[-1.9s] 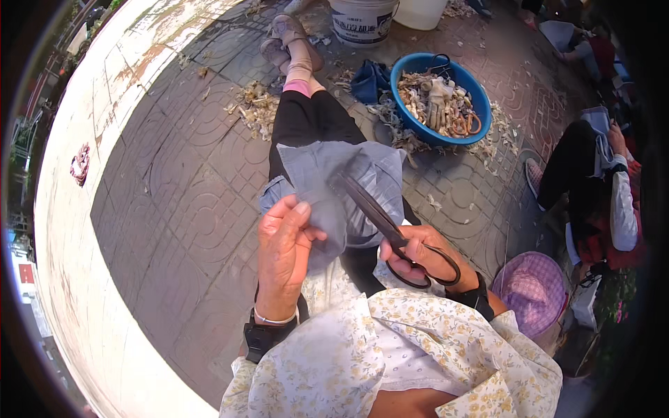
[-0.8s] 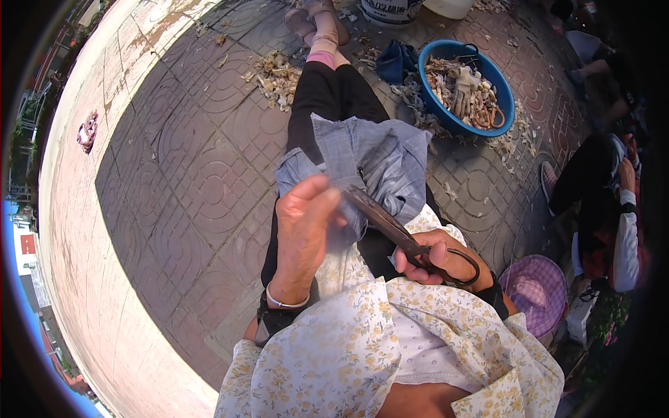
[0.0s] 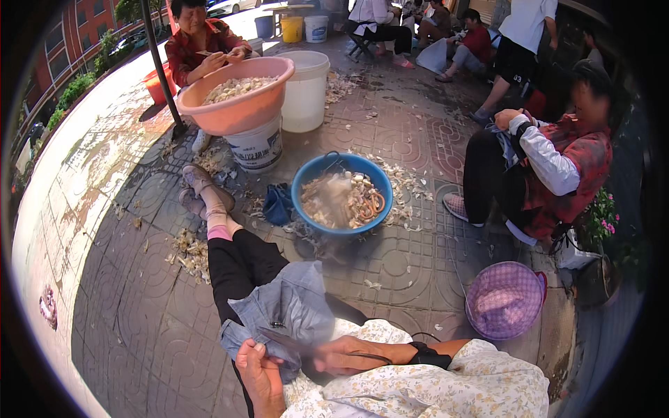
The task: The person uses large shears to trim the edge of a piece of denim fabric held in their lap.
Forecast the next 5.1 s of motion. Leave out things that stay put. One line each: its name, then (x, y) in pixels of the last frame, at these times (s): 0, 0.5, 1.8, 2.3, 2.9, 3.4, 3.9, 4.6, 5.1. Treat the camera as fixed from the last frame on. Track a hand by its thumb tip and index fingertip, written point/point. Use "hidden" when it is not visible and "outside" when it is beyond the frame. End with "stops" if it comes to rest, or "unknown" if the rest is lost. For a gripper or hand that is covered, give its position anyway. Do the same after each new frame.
large black shears: (310, 352) (317, 352) (320, 353) (320, 343) (320, 332) (313, 341) (310, 346) stops
piece of blue denim fabric: (280, 317) (292, 308) (289, 309) (294, 295) (292, 299) (288, 304) stops
left hand: (258, 346)/(252, 341) (272, 349)/(258, 333) (256, 338)/(260, 333) (272, 334)/(268, 324) (271, 330)/(263, 317) (265, 342)/(257, 327) (258, 335)/(265, 335) (262, 343)/(253, 330) (253, 341)/(247, 333)

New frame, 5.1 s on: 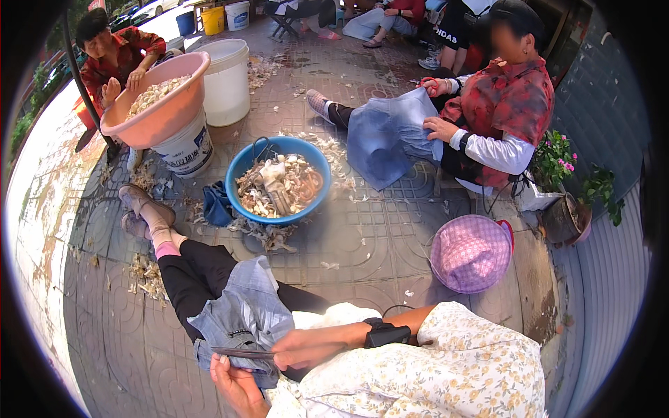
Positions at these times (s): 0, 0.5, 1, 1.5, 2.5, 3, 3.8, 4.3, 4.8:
large black shears: (271, 355) (275, 355) (275, 350) (275, 356) (290, 358) (292, 356) (294, 357) (287, 342) (294, 358)
piece of blue denim fabric: (243, 319) (244, 317) (245, 314) (240, 322) (230, 332) stops
left hand: (224, 360)/(216, 352) (223, 360)/(216, 350) (222, 353)/(215, 344) (223, 356)/(222, 351) (235, 361)/(231, 352) (237, 359)/(233, 350) (236, 361)/(230, 351) (242, 359)/(237, 350) (231, 360)/(227, 352)
right hand: (279, 360)/(293, 369) (282, 360)/(295, 370) (285, 353)/(299, 367) (282, 362)/(297, 368) (305, 349)/(314, 371) (301, 338)/(313, 371) (305, 341)/(315, 372) (301, 329)/(302, 362) (308, 346)/(315, 372)

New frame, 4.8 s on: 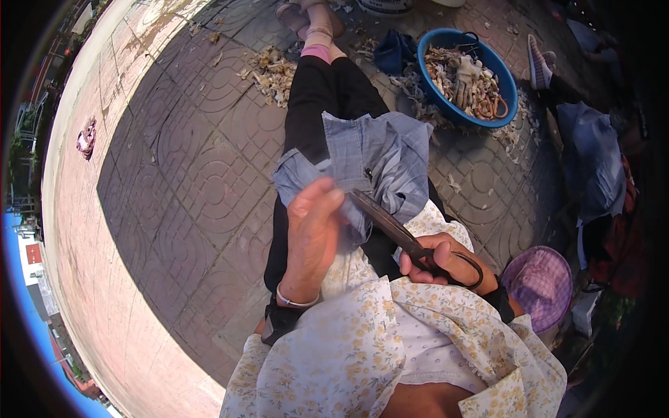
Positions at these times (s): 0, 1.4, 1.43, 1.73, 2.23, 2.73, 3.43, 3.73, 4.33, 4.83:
large black shears: (411, 243) (411, 249) (411, 249) (409, 242) (424, 216) (414, 240) (411, 242) (408, 242) (407, 236) (414, 206)
left hand: (333, 194)/(336, 182) (343, 201)/(346, 191) (343, 201)/(346, 191) (347, 199)/(348, 189) (342, 200)/(350, 180) (342, 199)/(349, 180) (339, 197)/(343, 183) (340, 196)/(345, 183) (355, 187)/(355, 175) (325, 171)/(330, 165)
right hand: (454, 244)/(406, 273) (453, 252)/(407, 277) (453, 251)/(407, 277) (439, 256)/(405, 270) (470, 221)/(411, 241) (452, 239)/(409, 269) (445, 240)/(410, 272) (441, 241)/(405, 269) (431, 247)/(400, 264) (438, 203)/(404, 229)

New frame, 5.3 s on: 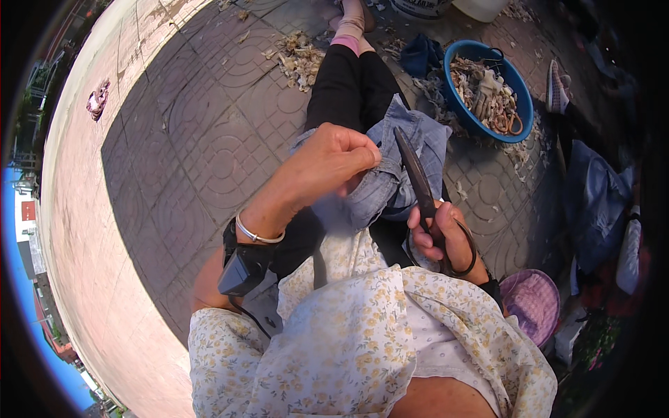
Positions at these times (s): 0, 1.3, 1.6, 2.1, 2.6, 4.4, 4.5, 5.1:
large black shears: (425, 202) (431, 220) (427, 227) (426, 227) (429, 228) (428, 215) (428, 216) (428, 232)
left hand: (381, 155)/(377, 171) (366, 178)/(371, 176) (358, 175)/(363, 177) (358, 176)/(367, 171) (360, 174)/(368, 170) (354, 182)/(365, 170) (356, 177)/(368, 164) (359, 179)/(368, 166)
right hand: (449, 200)/(414, 226) (451, 234)/(422, 246) (450, 238)/(422, 255) (449, 237)/(423, 257) (453, 236)/(423, 256) (465, 219)/(414, 238) (465, 223)/(418, 244) (464, 241)/(423, 263)

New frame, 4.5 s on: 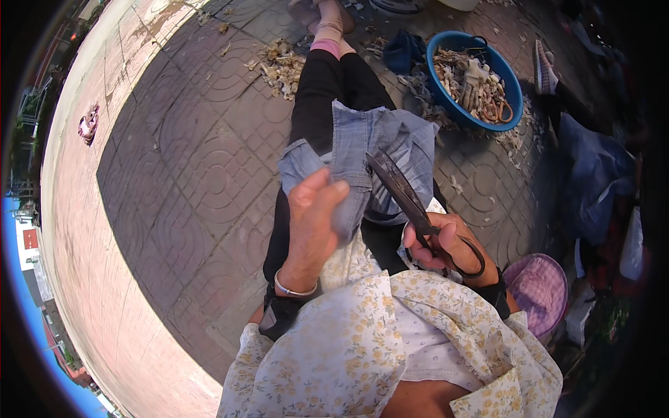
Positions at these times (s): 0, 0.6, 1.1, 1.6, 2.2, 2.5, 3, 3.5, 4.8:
large black shears: (419, 218) (420, 236) (418, 241) (418, 241) (413, 234) (421, 208) (436, 199) (458, 209) (413, 212)
piece of blue denim fabric: (365, 162) (367, 164) (368, 164) (367, 164) (366, 162) (366, 177) (366, 186) (360, 170) (369, 167)
left hand: (343, 186)/(353, 171) (345, 187)/(353, 174) (346, 188)/(355, 176) (346, 188)/(351, 177) (346, 182)/(346, 189) (367, 148)/(362, 160) (400, 134)/(375, 144) (436, 185)/(427, 162) (358, 165)/(356, 150)
right hand: (457, 224)/(412, 247) (456, 243)/(418, 265) (453, 243)/(416, 268) (451, 242)/(414, 269) (439, 245)/(409, 262) (454, 206)/(413, 237) (461, 196)/(427, 225) (479, 199)/(448, 223) (417, 223)/(409, 239)

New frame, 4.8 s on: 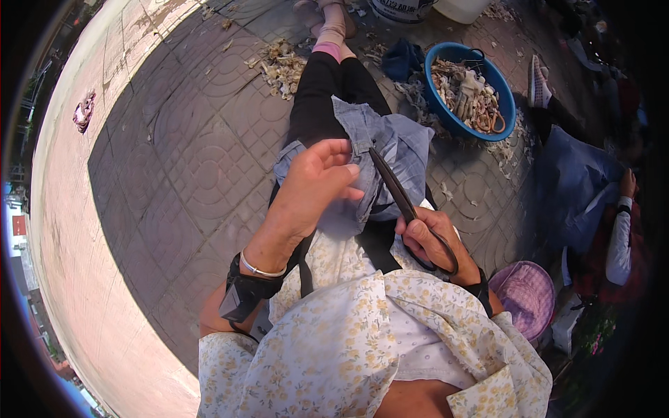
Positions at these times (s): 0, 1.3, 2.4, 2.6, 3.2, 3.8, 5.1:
large black shears: (408, 211) (404, 228) (431, 208) (412, 225) (418, 215) (456, 174) (438, 203)
piece of blue denim fabric: (368, 165) (369, 159) (365, 160) (364, 162) (366, 172) (217, 144) (382, 172)
left hand: (358, 162)/(356, 148) (348, 172)/(360, 159) (331, 163)/(333, 157) (329, 171)/(336, 158) (348, 182)/(354, 170) (78, 188)/(92, 145) (359, 169)/(369, 161)
right hand: (411, 221)/(403, 238) (411, 256)/(399, 247) (468, 222)/(418, 236) (445, 234)/(408, 255) (440, 223)/(413, 243) (446, 178)/(441, 186) (454, 212)/(429, 230)

